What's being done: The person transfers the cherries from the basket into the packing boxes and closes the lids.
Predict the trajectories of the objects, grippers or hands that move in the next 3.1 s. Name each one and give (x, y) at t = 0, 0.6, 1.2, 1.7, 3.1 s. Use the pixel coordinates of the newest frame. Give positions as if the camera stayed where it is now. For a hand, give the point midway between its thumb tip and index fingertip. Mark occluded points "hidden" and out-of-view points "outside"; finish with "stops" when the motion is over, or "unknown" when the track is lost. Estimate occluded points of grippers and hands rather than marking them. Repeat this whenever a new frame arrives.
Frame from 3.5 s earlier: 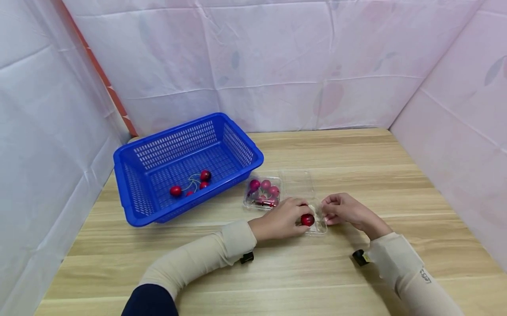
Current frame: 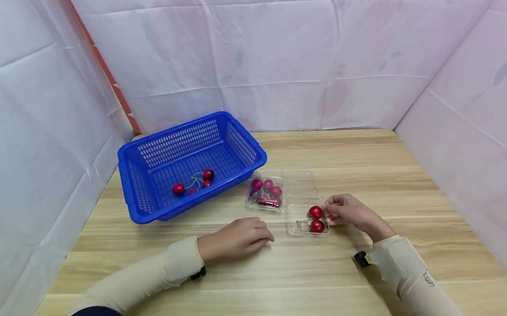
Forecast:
left hand: (279, 245) (246, 238) (234, 213) (228, 185) unknown

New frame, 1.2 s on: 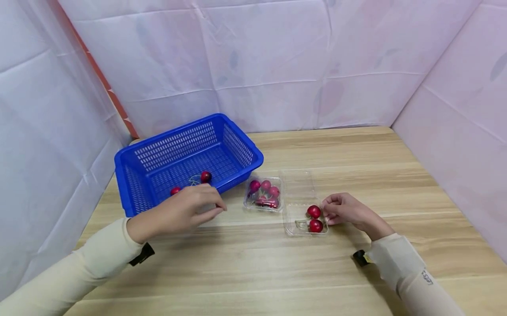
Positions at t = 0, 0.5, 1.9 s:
left hand: (230, 215) (224, 188) unknown

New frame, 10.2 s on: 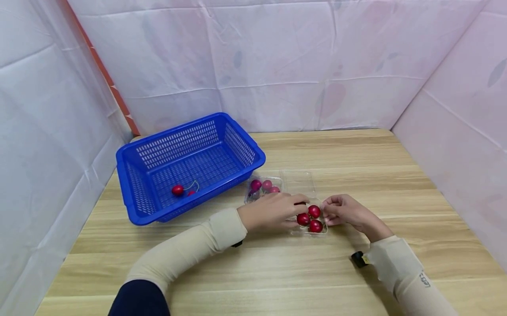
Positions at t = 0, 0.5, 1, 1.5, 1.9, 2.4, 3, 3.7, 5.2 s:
pair of red cherries: (302, 212) (303, 216) (302, 216) (295, 219) (296, 219) (300, 220) (300, 221) hidden (294, 222)
left hand: (314, 222) (311, 223) (304, 223) (304, 220) (312, 219) (322, 212) (325, 205) (325, 227) (313, 234)

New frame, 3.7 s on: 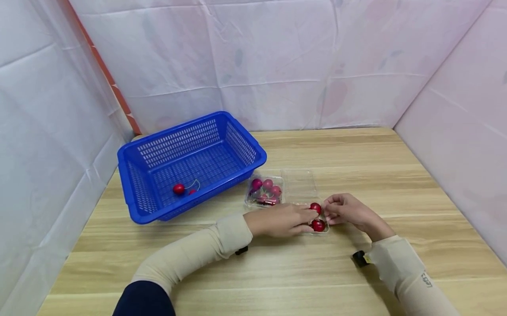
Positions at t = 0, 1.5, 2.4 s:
left hand: (326, 226) (314, 233) unknown

